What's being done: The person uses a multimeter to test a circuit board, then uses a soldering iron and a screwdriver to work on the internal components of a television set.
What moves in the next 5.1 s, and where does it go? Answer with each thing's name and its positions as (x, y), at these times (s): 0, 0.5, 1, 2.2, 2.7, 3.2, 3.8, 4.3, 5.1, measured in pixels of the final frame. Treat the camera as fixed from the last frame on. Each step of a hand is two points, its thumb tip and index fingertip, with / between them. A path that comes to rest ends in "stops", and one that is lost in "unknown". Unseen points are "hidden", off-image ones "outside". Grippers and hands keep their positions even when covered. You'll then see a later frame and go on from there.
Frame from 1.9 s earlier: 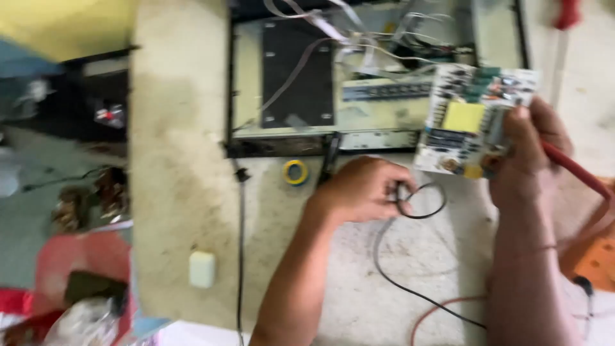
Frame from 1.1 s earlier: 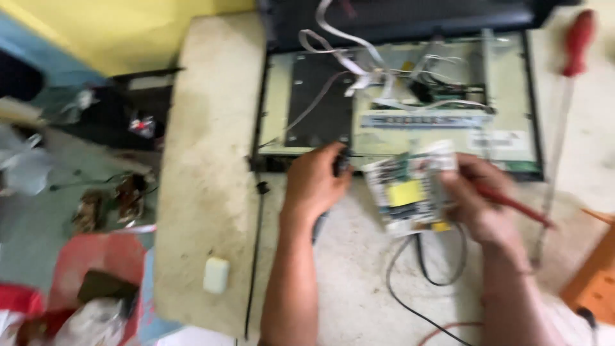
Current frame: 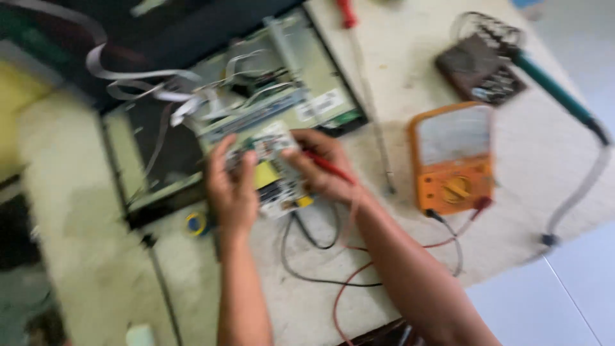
white and green circuit board: (273, 173) (283, 183) (280, 181) (269, 152) stops
red multimeter probe: (329, 166) (326, 172) (345, 171) (354, 155) (351, 156) stops
left hand: (249, 152)/(231, 135) (262, 164)/(254, 145) (248, 169)/(237, 147) (235, 158)/(216, 134) (241, 158)/(218, 133) stops
right hand: (285, 151)/(282, 135) (294, 153)/(294, 142) (305, 152)/(303, 136) (302, 149)/(299, 133) (298, 149)/(294, 133) (296, 150)/(293, 134) (297, 148)/(292, 133) (296, 149)/(291, 133) (291, 148)/(287, 132)

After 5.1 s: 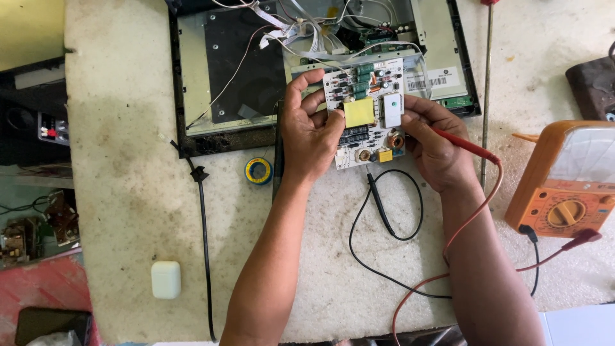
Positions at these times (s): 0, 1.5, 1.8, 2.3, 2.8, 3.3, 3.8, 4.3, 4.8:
white and green circuit board: (365, 113) (371, 118) (385, 112) (399, 87) (383, 89) (380, 89) (392, 86) (391, 109) (378, 101)
red multimeter probe: (466, 145) (477, 144) (499, 144) (487, 151) (480, 145) (478, 144) (478, 147) (503, 152) (492, 148)
left hand: (335, 117)/(321, 75) (341, 110)/(326, 73) (332, 113)/(344, 72) (342, 105)/(348, 93) (340, 106)/(344, 98) (337, 108)/(341, 95) (341, 108)/(348, 95) (341, 110)/(356, 99) (331, 108)/(344, 90)
right hand: (399, 117)/(397, 98) (410, 118)/(409, 95) (427, 115)/(422, 98) (436, 116)/(429, 112) (416, 112)/(414, 94) (415, 114)/(412, 95) (419, 111)/(420, 92) (437, 105)/(424, 79) (424, 111)/(424, 88)

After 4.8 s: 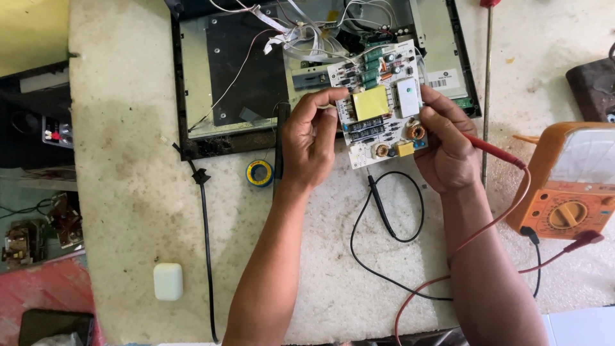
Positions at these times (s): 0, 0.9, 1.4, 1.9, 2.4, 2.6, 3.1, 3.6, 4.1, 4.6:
right hand: (425, 114)/(425, 91) (420, 115)/(420, 94) (420, 114)/(420, 93) (419, 115)/(419, 93) (419, 114)/(420, 93) (419, 115)/(420, 93) (418, 115)/(418, 94) (418, 115)/(418, 94) (417, 116)/(417, 95) (415, 114)/(414, 102)

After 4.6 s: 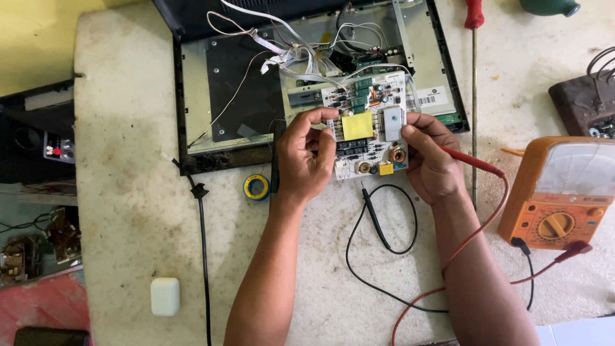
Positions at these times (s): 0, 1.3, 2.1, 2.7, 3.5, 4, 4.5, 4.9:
red multimeter probe: (472, 161) (454, 158) stops
right hand: (405, 130)/(404, 119) (390, 146)/(393, 125) stops

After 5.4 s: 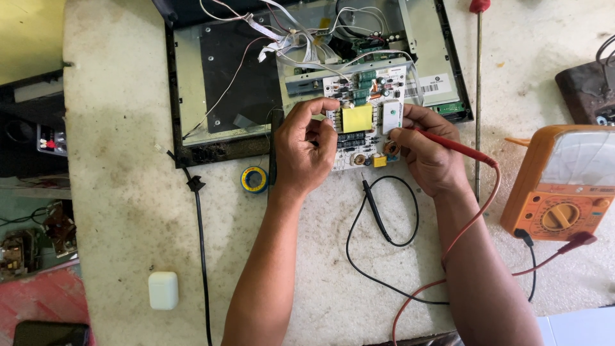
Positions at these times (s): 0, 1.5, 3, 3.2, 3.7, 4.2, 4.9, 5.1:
white and green circuit board: (365, 118) (363, 148) stops
red multimeter probe: (459, 147) (441, 172) (427, 213) (420, 206) (420, 206) stops
black multimeter probe: (375, 210) (292, 161) (338, 190) (346, 193) stops
left hand: (324, 121)/(335, 103) (301, 161)/(297, 152) (370, 184)/(363, 180) (376, 188)/(367, 181) (372, 188)/(365, 185) (374, 193)/(366, 188) stops
right hand: (391, 134)/(394, 112) (419, 147)/(416, 126) (403, 195)/(402, 187) (400, 194)/(403, 187) (403, 195)/(404, 187) stops

